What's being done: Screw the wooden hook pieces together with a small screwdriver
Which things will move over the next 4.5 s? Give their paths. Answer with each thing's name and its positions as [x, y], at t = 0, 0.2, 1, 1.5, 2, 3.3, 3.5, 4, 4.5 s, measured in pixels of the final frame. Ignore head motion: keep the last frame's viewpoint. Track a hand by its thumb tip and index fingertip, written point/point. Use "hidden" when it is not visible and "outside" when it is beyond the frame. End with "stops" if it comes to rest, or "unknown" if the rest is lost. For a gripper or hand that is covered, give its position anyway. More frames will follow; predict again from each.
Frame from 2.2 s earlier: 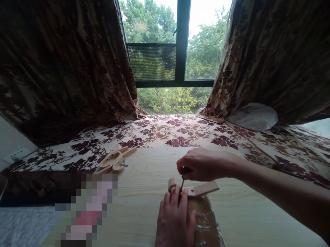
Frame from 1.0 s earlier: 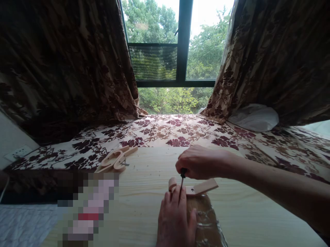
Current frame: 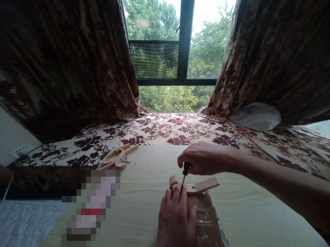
small black-handled screwdriver: [185, 172] [185, 171] [201, 212] [208, 231] [210, 238] outside outside outside outside
left hand: [191, 207]/[186, 185] [193, 207]/[185, 186] outside/[197, 217] outside/[200, 223] outside/[209, 233] outside/[208, 238] outside/[210, 239] outside/[210, 238] outside/[210, 239]
right hand: [190, 169]/[182, 170] [191, 169]/[186, 172] [207, 217]/[196, 209] [220, 235]/[206, 227] outside/[202, 225] outside outside outside outside

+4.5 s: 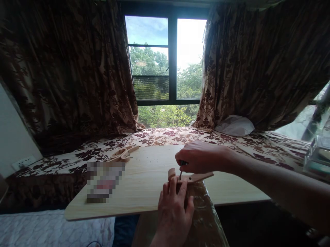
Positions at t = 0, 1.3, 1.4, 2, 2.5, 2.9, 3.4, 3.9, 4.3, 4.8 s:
right hand: [185, 167]/[183, 167] [187, 167]/[180, 169] [187, 167]/[182, 169] [187, 166]/[185, 169] [188, 168]/[187, 171] [188, 168]/[186, 172] [186, 169]/[179, 168] [188, 169]/[183, 169] [188, 169]/[185, 169] [189, 169]/[190, 172]

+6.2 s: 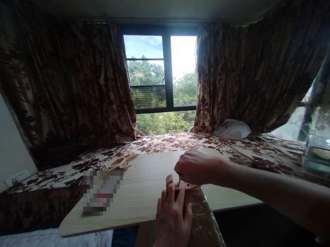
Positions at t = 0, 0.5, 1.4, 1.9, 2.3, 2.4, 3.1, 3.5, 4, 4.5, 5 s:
small black-handled screwdriver: [180, 177] [180, 179] [180, 180] [181, 181] [180, 190] [180, 190] [181, 190] [180, 188] [182, 186] stops
left hand: [185, 203]/[185, 184] [184, 204]/[185, 184] [185, 206]/[185, 186] [185, 207]/[185, 188] [186, 212]/[185, 196] stops
right hand: [184, 174]/[185, 176] [184, 176]/[185, 178] [183, 177]/[184, 180] [185, 180]/[181, 179] [186, 189]/[188, 192] [183, 186]/[187, 189] [187, 187]/[190, 190] [185, 186]/[187, 189] [187, 186]/[190, 188] [188, 184]/[189, 184] [187, 183]/[191, 186]

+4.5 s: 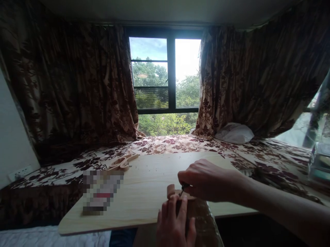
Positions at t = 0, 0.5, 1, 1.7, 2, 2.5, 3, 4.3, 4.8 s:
left hand: [186, 216]/[186, 197] [187, 217]/[186, 197] [178, 217]/[180, 207] [170, 202]/[164, 185] [184, 223]/[185, 202] [186, 220]/[185, 198] [188, 222]/[185, 199] [183, 220]/[182, 196] unknown
right hand: [190, 188]/[191, 188] [189, 187]/[193, 190] [192, 189]/[192, 194] [192, 186]/[192, 188] [191, 188]/[192, 191] [186, 189]/[187, 194] [181, 195]/[179, 198] [187, 190]/[184, 190] [180, 179]/[179, 182]

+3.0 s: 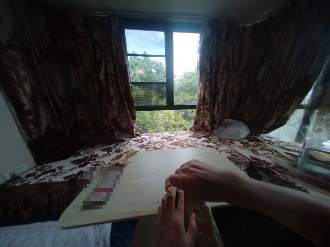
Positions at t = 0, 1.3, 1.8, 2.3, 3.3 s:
small black-handled screwdriver: hidden [181, 181] [184, 175] [186, 176] [184, 179]
right hand: [179, 187]/[177, 190] [185, 182]/[182, 183] [178, 173]/[177, 175] [182, 176]/[177, 171] [182, 177]/[181, 176]

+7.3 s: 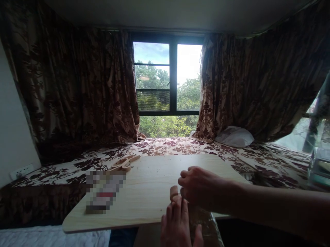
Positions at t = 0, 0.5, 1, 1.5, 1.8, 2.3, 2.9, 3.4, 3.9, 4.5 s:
right hand: [186, 196]/[193, 200] [187, 197]/[195, 202] [186, 195]/[194, 200] [186, 196]/[193, 201] [191, 194]/[194, 197] [190, 197]/[194, 199] [192, 197]/[195, 199] [189, 197]/[194, 200] [193, 195]/[197, 199] [189, 196]/[194, 200]

